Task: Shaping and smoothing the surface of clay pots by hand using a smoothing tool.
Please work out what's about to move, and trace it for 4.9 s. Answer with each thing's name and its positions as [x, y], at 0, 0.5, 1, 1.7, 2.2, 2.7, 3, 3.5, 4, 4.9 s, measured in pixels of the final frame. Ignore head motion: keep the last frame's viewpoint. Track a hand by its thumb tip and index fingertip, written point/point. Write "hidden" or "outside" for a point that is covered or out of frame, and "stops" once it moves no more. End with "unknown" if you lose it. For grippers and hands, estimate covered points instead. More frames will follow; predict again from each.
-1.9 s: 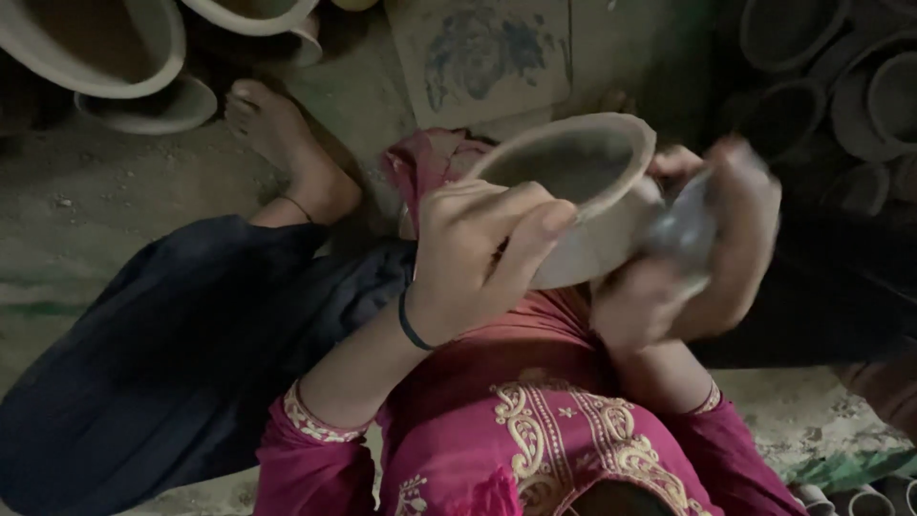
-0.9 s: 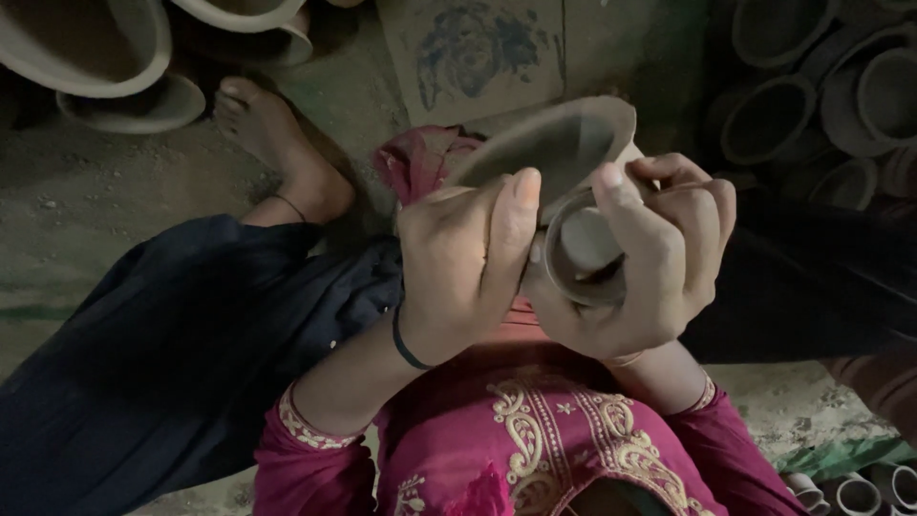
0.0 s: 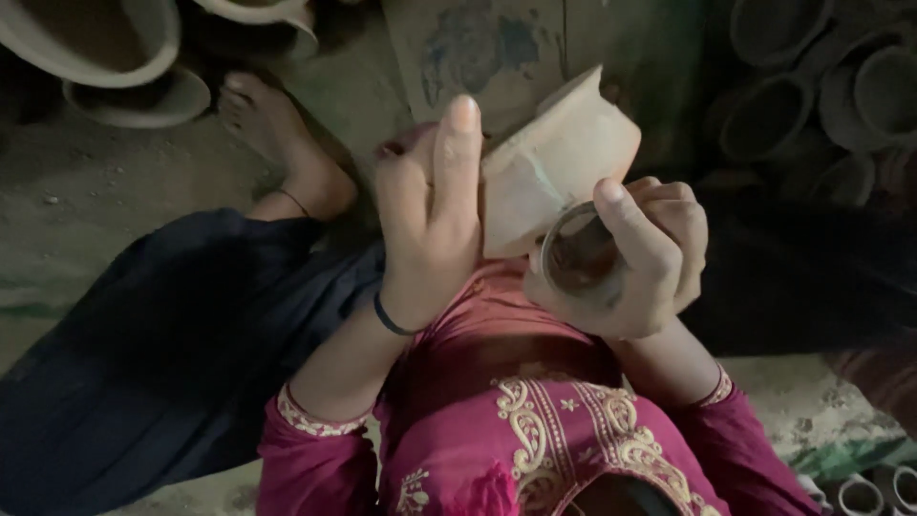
tan clay pot: [556, 169] [544, 187] [545, 172] [545, 212] [496, 177] [532, 228] [478, 186] [509, 195] [524, 203] [473, 178]
metal ring smoothing tool: [583, 251] [580, 155] [654, 114] [645, 293] [561, 248] [555, 127] [512, 225] [525, 166] [538, 112] [544, 202]
left hand: [457, 115]/[469, 179] [479, 131]/[481, 185] [443, 150]/[491, 142] [499, 261]/[533, 223] [491, 246]/[524, 220] [544, 311]/[554, 282] [457, 166]/[478, 175] [466, 182]/[488, 141] [513, 224]/[523, 223] [412, 151]/[450, 133]
right hand: [539, 229]/[611, 192] [561, 146]/[602, 110] [665, 124]/[615, 100] [605, 312]/[651, 241] [538, 249]/[555, 161] [572, 121]/[535, 105] [488, 235]/[506, 174] [544, 127]/[509, 72] [547, 92]/[508, 54] [520, 246]/[515, 196]

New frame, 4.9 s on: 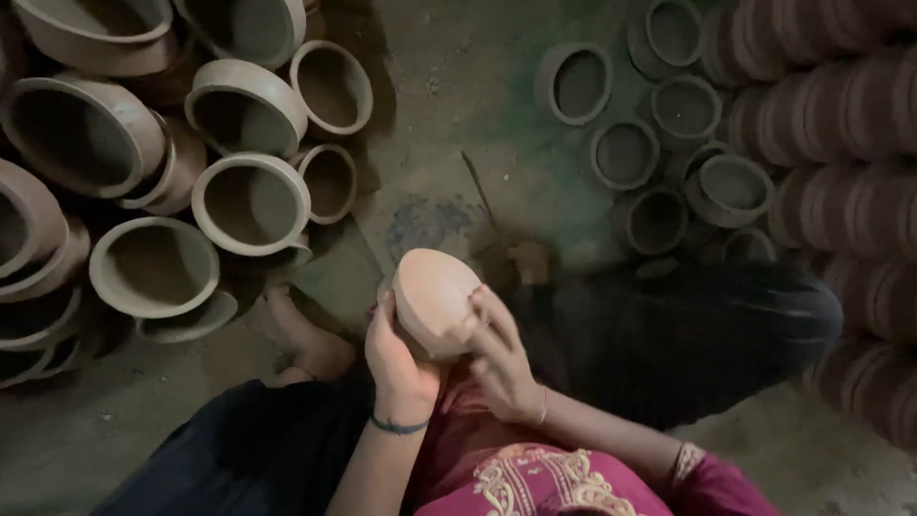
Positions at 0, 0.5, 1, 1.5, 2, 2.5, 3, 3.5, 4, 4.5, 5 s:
tan clay pot: [437, 301] [460, 291] [490, 305] [459, 307] [456, 325] [452, 312] [455, 311] [479, 321] [462, 318] [471, 317] [492, 339]
metal ring smoothing tool: [483, 306] [491, 351] [515, 240] [500, 336] [513, 292] [476, 354] [482, 332] [513, 285] [505, 331] [499, 365] [545, 240]
left hand: [390, 292]/[419, 274] [400, 294]/[460, 280] [429, 356]/[503, 314] [459, 365]/[489, 318] [452, 333]/[470, 322] [415, 344]/[454, 297] [421, 347]/[469, 306] [530, 398]/[511, 345] [516, 385]/[499, 322] [512, 386]/[495, 309] [517, 427]/[514, 341]
right hand: [479, 344]/[467, 307] [476, 363]/[469, 330] [527, 240]/[505, 236] [474, 353]/[486, 310] [526, 330]/[505, 264] [448, 363]/[459, 323] [458, 334]/[462, 300] [482, 305]/[485, 281] [470, 352]/[475, 312] [470, 357]/[482, 315] [525, 270]/[543, 213]

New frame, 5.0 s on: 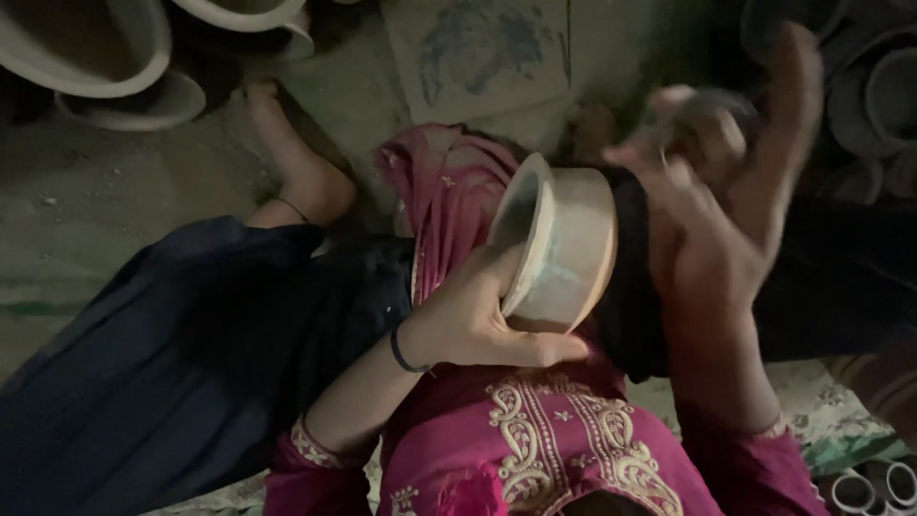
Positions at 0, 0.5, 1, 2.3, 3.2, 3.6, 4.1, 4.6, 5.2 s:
tan clay pot: [555, 247] [550, 268] [553, 234] [526, 219] [501, 208] [575, 248] [568, 231] [554, 218] [550, 221]
metal ring smoothing tool: [705, 132] [643, 138] [598, 143] [598, 216] [686, 166] [685, 226] [637, 146] [569, 285] [587, 261]
left hand: [567, 360]/[579, 253] [566, 412]/[578, 320] [534, 255]/[541, 234] [505, 253]/[507, 257] [459, 233]/[501, 204] [511, 340]/[555, 279] [570, 305]/[554, 296] [530, 261]/[560, 225] [535, 249]/[547, 252]
right hand: [652, 173]/[720, 83] [553, 257]/[561, 226] [618, 132]/[589, 113] [515, 261]/[595, 181] [726, 180]/[680, 147] [696, 272]/[689, 136] [678, 149]/[630, 117] [519, 295]/[565, 224] [545, 276]/[562, 210]

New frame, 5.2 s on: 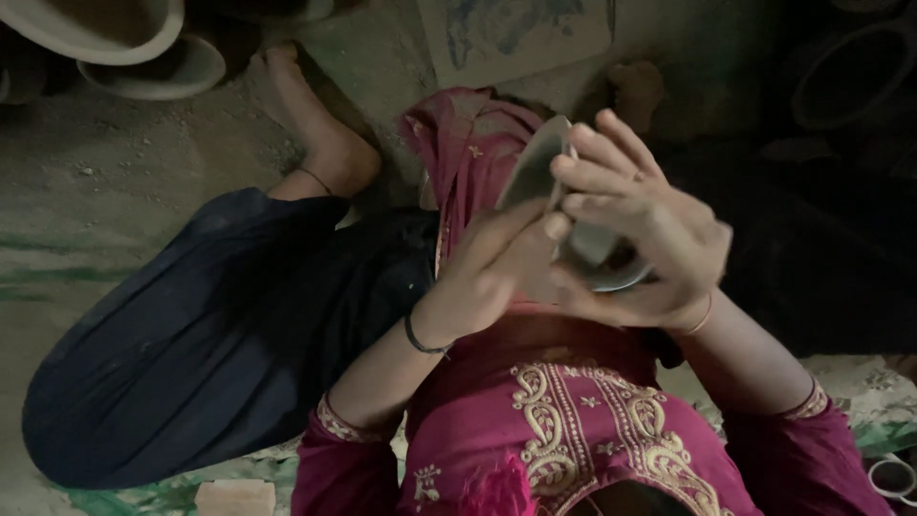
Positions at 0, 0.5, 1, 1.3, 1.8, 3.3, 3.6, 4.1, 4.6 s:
tan clay pot: [566, 208] [553, 209] [590, 255] [571, 223] [546, 221] [557, 186] [519, 212] [552, 192] [528, 167]
metal ring smoothing tool: [605, 254] [624, 199] [611, 157] [633, 146] [606, 199] [615, 194] [508, 280] [609, 108] [572, 183]
left hand: [549, 238]/[563, 239] [525, 269]/[566, 214] [607, 360]/[603, 313] [583, 279]/[590, 265] [551, 288]/[577, 243] [536, 213]/[553, 206] [448, 137]/[520, 145] [536, 194]/[544, 203] [511, 129]/[529, 128]
right hand: [559, 268]/[578, 198] [550, 213]/[591, 138] [623, 146]/[597, 132] [616, 154]/[597, 118] [563, 223]/[594, 153] [573, 171]/[587, 123] [494, 289]/[510, 232] [568, 122]/[571, 75] [533, 202]/[556, 133]

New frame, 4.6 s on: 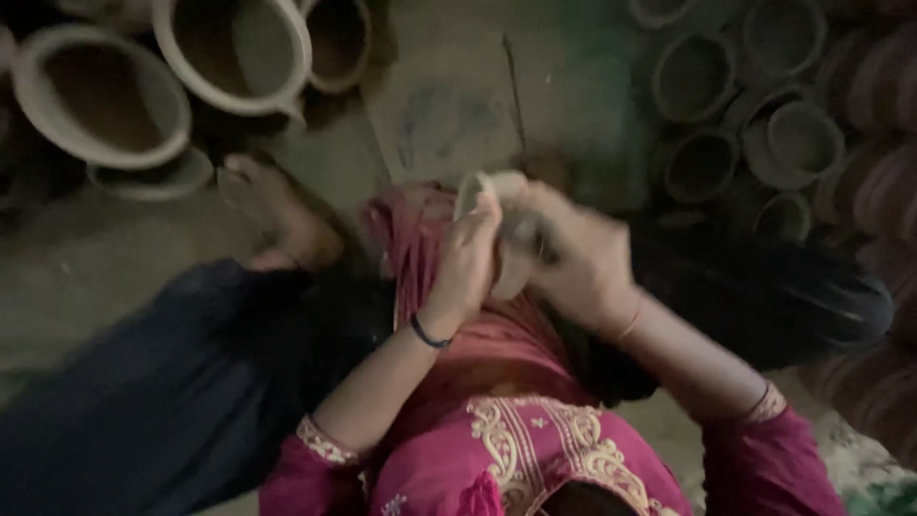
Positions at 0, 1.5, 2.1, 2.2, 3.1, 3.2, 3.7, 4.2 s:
tan clay pot: [499, 232] [508, 126] [504, 119] [503, 115] [489, 131] [488, 132] [469, 117] [466, 124]
metal ring smoothing tool: [533, 239] [552, 91] hidden hidden hidden hidden hidden hidden
left hand: [483, 205]/[499, 207] [505, 176]/[503, 178] [508, 162]/[506, 169] [513, 157]/[512, 157] [512, 155]/[511, 107] [515, 164]/[515, 116] [519, 151]/[514, 172] [506, 158]/[510, 149]
right hand: [504, 257]/[517, 201] [550, 80]/[525, 59] [524, 102]/[528, 71] [545, 111]/[547, 82] [526, 90]/[520, 82] [485, 87]/[488, 76] [443, 153]/[434, 128] [519, 148]/[519, 124]

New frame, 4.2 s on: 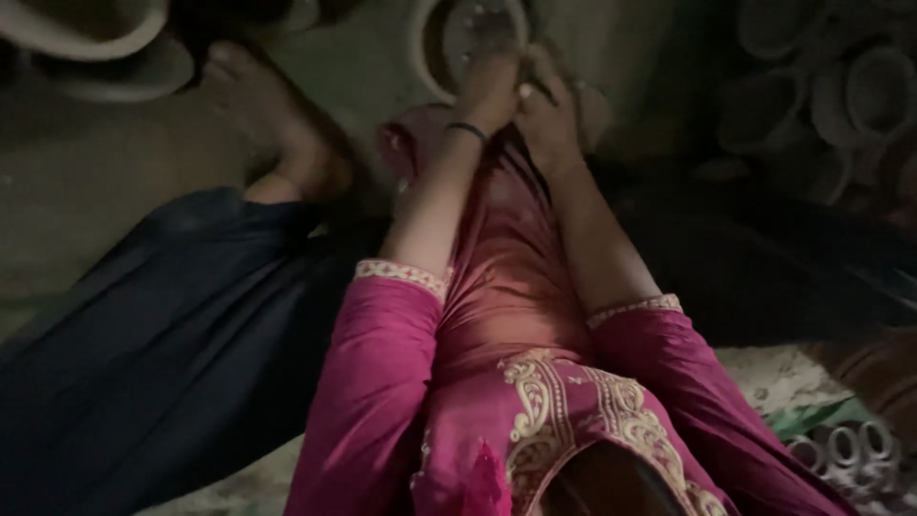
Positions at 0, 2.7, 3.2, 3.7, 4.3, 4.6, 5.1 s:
metal ring smoothing tool: hidden [686, 15] hidden hidden [589, 295] [552, 315] [580, 276]
grayish clay pot: hidden hidden hidden outside [516, 274] [504, 305] [512, 285]
right hand: [530, 75]/[530, 45] [664, 1]/[689, 12] unknown

